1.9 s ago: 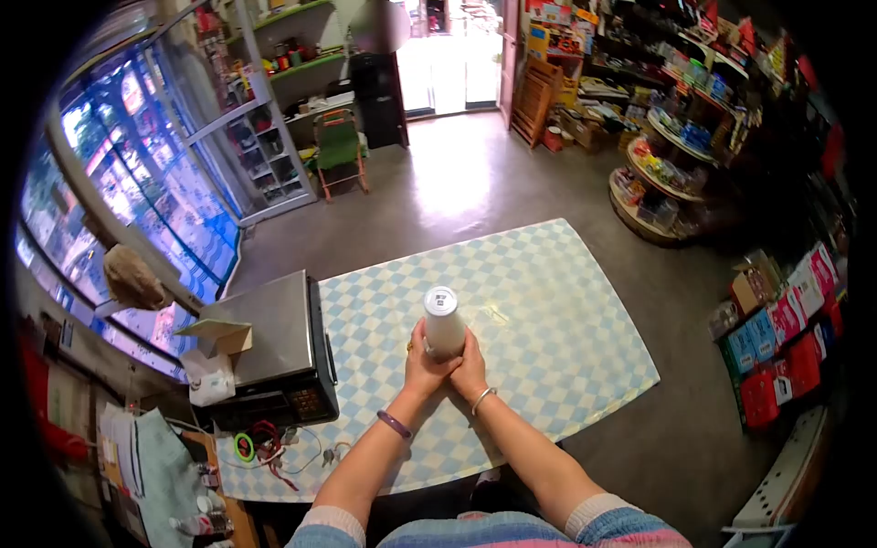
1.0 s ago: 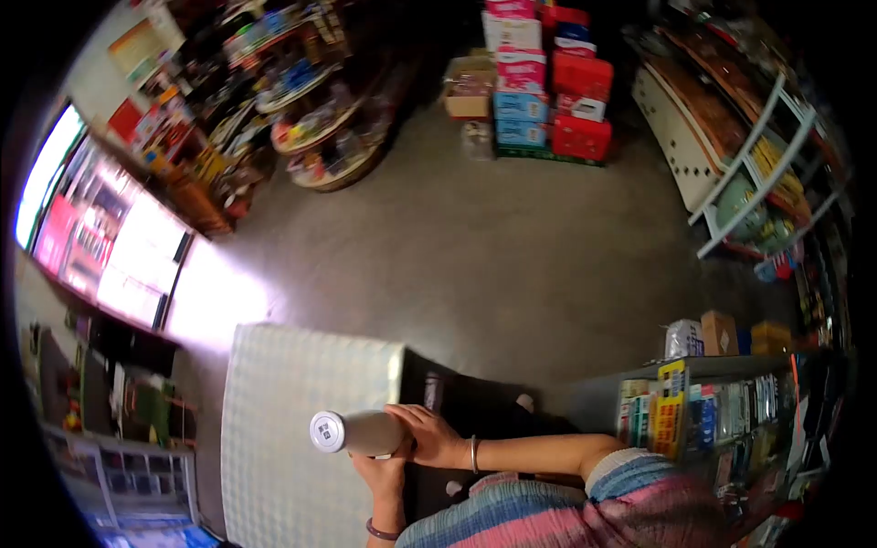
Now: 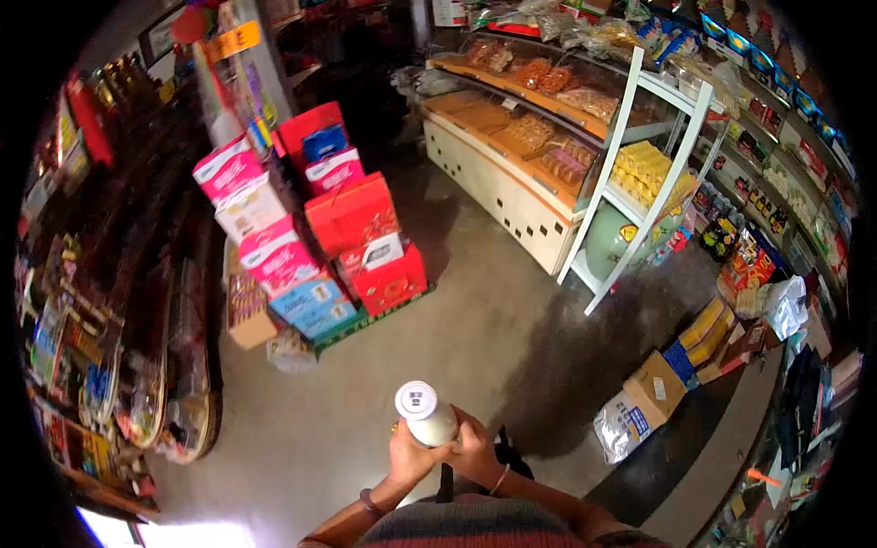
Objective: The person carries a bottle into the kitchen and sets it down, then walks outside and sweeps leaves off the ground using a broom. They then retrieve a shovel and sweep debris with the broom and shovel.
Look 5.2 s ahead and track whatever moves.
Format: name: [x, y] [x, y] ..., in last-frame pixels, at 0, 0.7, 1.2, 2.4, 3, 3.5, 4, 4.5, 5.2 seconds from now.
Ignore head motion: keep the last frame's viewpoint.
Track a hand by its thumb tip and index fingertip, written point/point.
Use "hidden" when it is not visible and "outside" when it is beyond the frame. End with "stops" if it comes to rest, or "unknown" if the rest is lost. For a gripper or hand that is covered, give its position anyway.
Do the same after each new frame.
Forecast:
white milk bottle: [428, 415] [423, 167] [423, 100] [361, 71] [336, 68] [336, 60] [340, 55] [366, 49] [398, 40]
left hand: [454, 442]/[421, 412] [442, 173]/[421, 170] [433, 105]/[418, 104] [367, 66]/[361, 71] [342, 65]/[337, 68] [340, 59]/[336, 61] [343, 53]/[340, 55] [365, 49]/[366, 48] [395, 39]/[397, 39]
right hand: [436, 445]/[451, 408] [435, 179]/[436, 163] [425, 99]/[428, 97] [366, 73]/[366, 73] [341, 69]/[340, 68] [338, 61]/[338, 60] [340, 56]/[342, 55] [364, 51]/[368, 50] [395, 43]/[399, 42]

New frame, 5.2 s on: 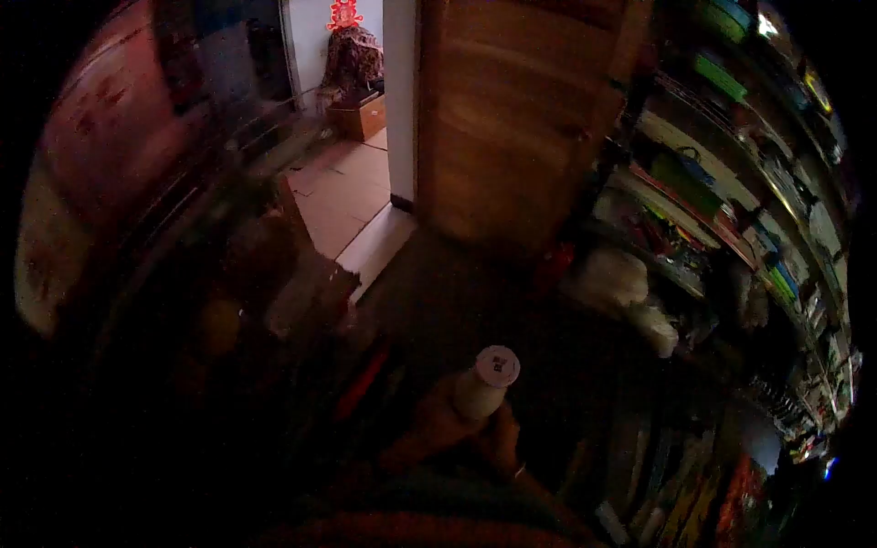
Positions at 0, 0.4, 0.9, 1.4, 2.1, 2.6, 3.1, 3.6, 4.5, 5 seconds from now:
white milk bottle: [484, 385] [471, 239] [389, 152] [315, 134] [231, 143] [166, 192] [119, 227] [94, 252] [69, 310] [53, 346]
dark red star-patterned door curtain: hidden hidden hidden [106, 227] [106, 227] [106, 227] [67, 249] [57, 266] hidden hidden
dark red wooden door: hidden hidden hidden hidden hidden hidden hidden [49, 227] [32, 320] hidden
left hand: [487, 421]/[468, 376] [482, 252]/[459, 228] [407, 159]/[379, 156] [328, 135]/[309, 136] [240, 133]/[228, 142] [173, 181]/[165, 195] [121, 220]/[120, 230] [98, 244]/[94, 254] [68, 308]/[67, 317] [53, 341]/[54, 349]
right hand: [464, 419]/[487, 393] [468, 270]/[479, 249] [395, 156]/[393, 147] [324, 138]/[320, 127] [244, 143]/[232, 141] [178, 186]/[167, 191] [76, 238]/[72, 238] [65, 256]/[65, 257] [37, 313]/[36, 321] unknown

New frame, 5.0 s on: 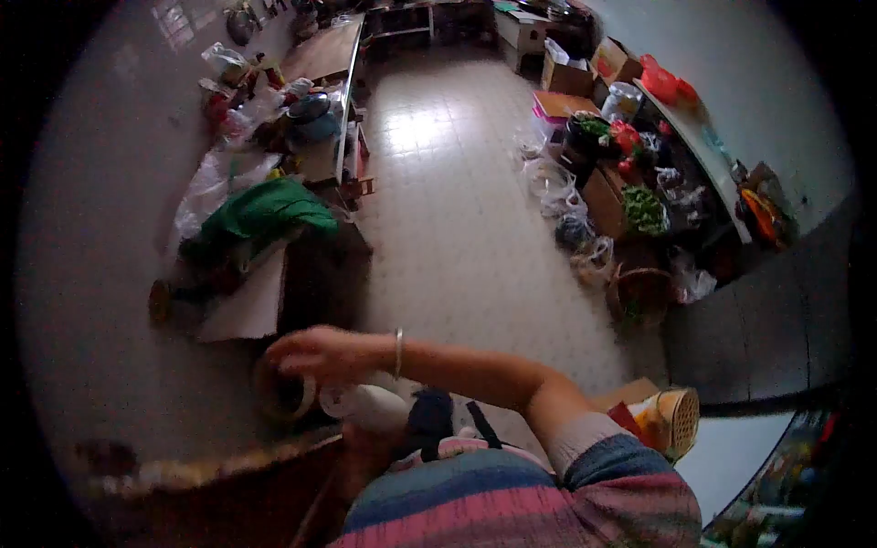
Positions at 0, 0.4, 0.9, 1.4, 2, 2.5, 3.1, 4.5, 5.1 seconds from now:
white milk bottle: [367, 406] [398, 167] [440, 48] [397, 20] [381, 5] [350, 3] [331, 4] [320, 23] [322, 17]
left hand: [386, 412]/[368, 396] [421, 199]/[403, 187] [450, 77]/[437, 71] [408, 35]/[395, 33] [389, 15]/[381, 18] [360, 9]/[352, 12] [336, 12]/[328, 12] [323, 33]/[318, 34] [344, 26]/[338, 29]
right hand: [283, 368]/[270, 359] [424, 175]/[416, 155] [443, 67]/[444, 56] [404, 37]/[401, 30] [386, 12]/[383, 10] [356, 10]/[351, 9] [335, 6]/[330, 6] [324, 22]/[321, 22] [347, 24]/[344, 24]

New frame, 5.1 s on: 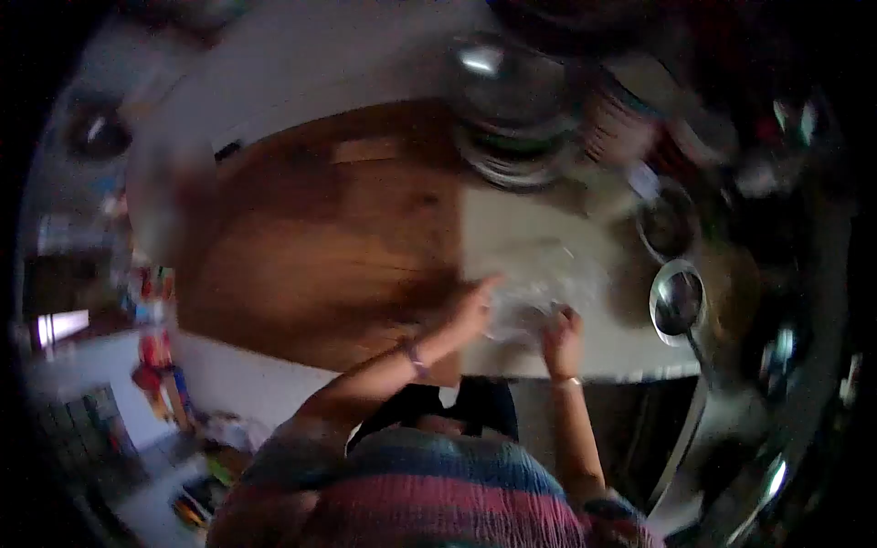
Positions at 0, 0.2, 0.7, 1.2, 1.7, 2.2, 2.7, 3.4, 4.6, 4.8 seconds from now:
clear plastic bag: [539, 290] [503, 320] [189, 320] [140, 286] hidden hidden hidden hidden hidden hidden
left hand: [489, 315]/[497, 284] [436, 332]/[438, 296] [175, 388]/[171, 375] [161, 378]/[163, 374] [150, 402]/[150, 401] [129, 373]/[129, 369] [120, 369]/[121, 367] [102, 308]/[102, 305] [90, 303]/[90, 303] [95, 300]/[96, 300]
right hand: [545, 326]/[555, 311] [547, 332]/[548, 322] [166, 310]/[166, 304] [137, 294]/[130, 285] [139, 397]/[137, 401] [130, 374]/[130, 375] [108, 339]/[106, 336] [120, 290]/[121, 283] [90, 247]/[91, 247] [93, 226]/[94, 227]

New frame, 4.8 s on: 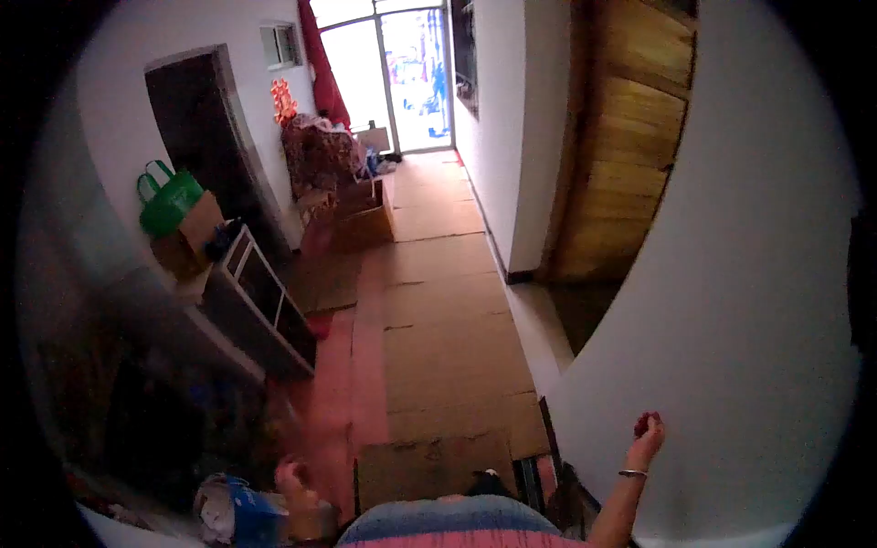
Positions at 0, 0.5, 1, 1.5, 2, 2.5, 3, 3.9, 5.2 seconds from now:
left hand: [290, 455]/[293, 449] [477, 292]/[480, 290] [551, 206]/[552, 213] [639, 199]/[641, 207] [693, 210]/[694, 217] [754, 255]/[752, 265] [793, 302]/[789, 310] unknown
right hand: [652, 410]/[646, 409] [462, 328]/[458, 325] [536, 208]/[540, 213] [625, 207]/[625, 210] [686, 204]/[686, 205] [751, 254]/[749, 256] [788, 296]/[786, 299] unknown

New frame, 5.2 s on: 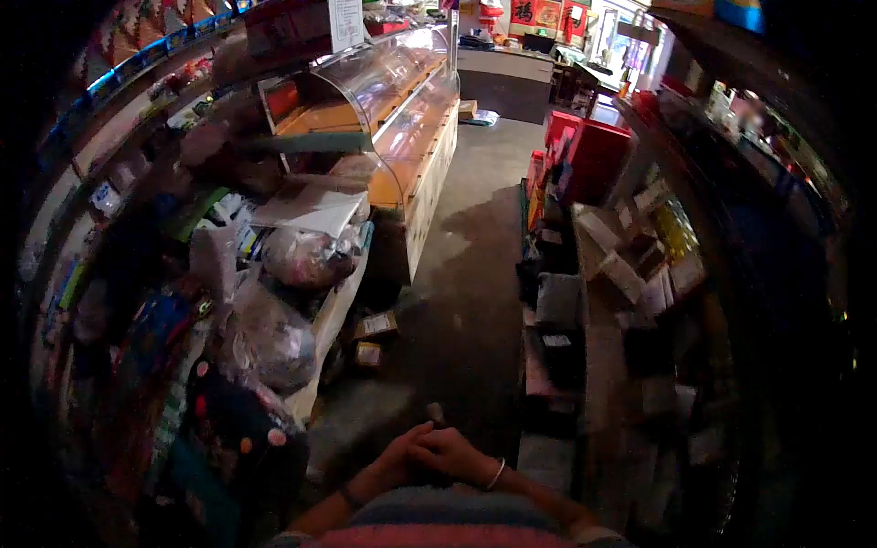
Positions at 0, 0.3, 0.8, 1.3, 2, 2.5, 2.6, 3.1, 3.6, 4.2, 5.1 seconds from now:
left hand: [429, 424]/[442, 434] [461, 267]/[470, 278] [493, 147]/[501, 153] [473, 106]/[479, 110] [515, 67]/[519, 70] [532, 66]/[534, 68] [540, 64]/[542, 67] [591, 70]/[593, 73] [619, 84]/[620, 88] [667, 106]/[669, 109] [699, 127]/[701, 129]
right hand: [413, 453]/[412, 450] [452, 273]/[449, 277] [494, 136]/[491, 140] [473, 97]/[473, 98] [512, 68]/[511, 69] [536, 60]/[535, 61] [548, 55]/[547, 57] [586, 72]/[585, 72] [614, 82]/[614, 83] [665, 105]/[665, 106] [700, 124]/[700, 124]

